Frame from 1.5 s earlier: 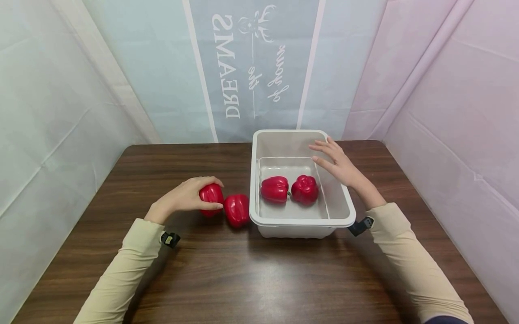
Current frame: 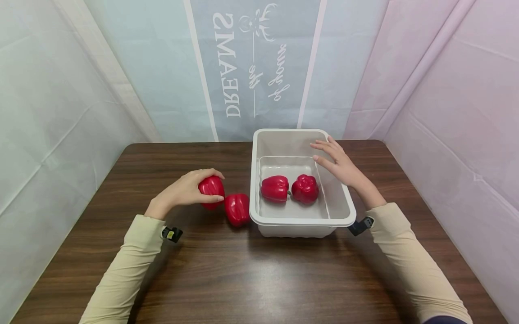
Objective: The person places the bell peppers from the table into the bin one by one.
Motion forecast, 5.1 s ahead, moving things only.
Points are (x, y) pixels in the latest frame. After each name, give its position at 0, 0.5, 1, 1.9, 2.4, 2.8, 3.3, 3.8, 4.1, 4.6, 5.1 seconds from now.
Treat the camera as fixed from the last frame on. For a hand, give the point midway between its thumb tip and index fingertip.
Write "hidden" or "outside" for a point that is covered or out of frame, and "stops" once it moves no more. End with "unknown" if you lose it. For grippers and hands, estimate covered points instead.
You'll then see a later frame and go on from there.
red bell pepper: (212, 192) (212, 191) (215, 187) (217, 185) (218, 185) (219, 184) (222, 183) (223, 182) (224, 180) stops
left hand: (224, 190) (225, 190) (228, 186) (230, 184) (231, 183) (232, 182) (235, 181) (236, 180) stops

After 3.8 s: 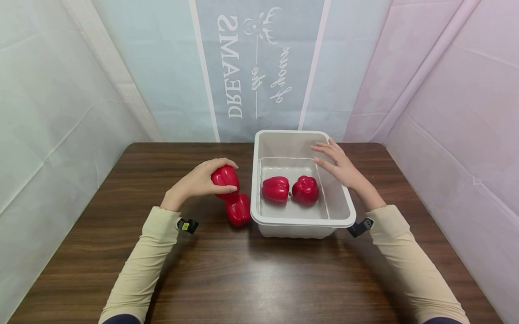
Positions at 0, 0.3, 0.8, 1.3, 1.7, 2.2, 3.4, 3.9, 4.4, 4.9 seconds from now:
red bell pepper: (225, 182) (226, 180) (227, 179) (227, 178) (228, 177) (230, 174) (234, 170) (235, 168) stops
left hand: (238, 180) (239, 179) (239, 178) (239, 176) (241, 174) (243, 173) (248, 167) (249, 165) stops

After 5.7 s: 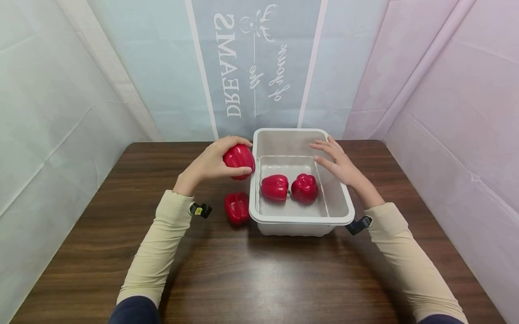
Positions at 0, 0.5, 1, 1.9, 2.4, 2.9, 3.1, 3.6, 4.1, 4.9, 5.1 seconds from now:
red bell pepper: (239, 162) (243, 160) (246, 159) (256, 158) (259, 159) (261, 159) (263, 159) (264, 158) (265, 157) stops
left hand: (253, 159) (256, 156) (260, 155) (270, 155) (274, 155) (276, 154) (278, 155) (279, 154) (279, 152) stops

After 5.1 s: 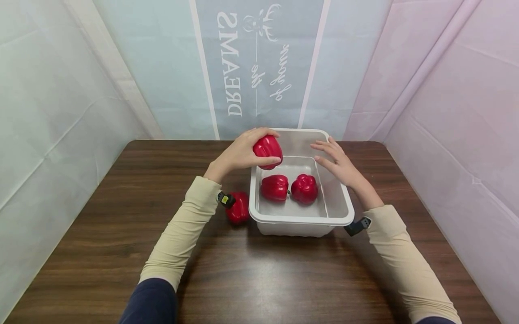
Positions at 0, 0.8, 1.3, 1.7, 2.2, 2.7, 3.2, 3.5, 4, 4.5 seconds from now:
red bell pepper: (268, 152) (270, 151) (271, 152) (272, 152) (274, 153) (275, 154) (276, 154) (301, 170) stops
left hand: (282, 148) (285, 148) (286, 147) (287, 147) (289, 149) (290, 149) (290, 151) (287, 149) (277, 153) (269, 156)

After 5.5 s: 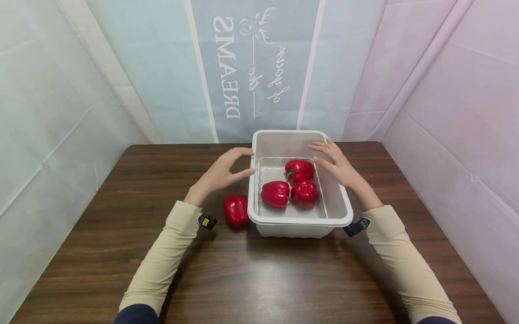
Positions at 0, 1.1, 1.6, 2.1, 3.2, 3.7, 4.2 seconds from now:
left hand: (256, 163) (251, 169) (250, 173) (249, 177) (250, 189) (250, 193) (250, 197)

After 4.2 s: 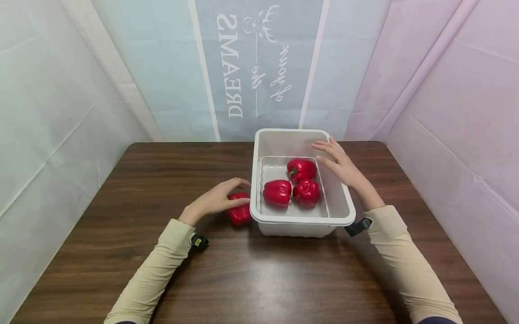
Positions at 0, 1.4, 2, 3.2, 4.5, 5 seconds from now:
left hand: (252, 196) (253, 204) (253, 209) (252, 209) (248, 205) (247, 201)

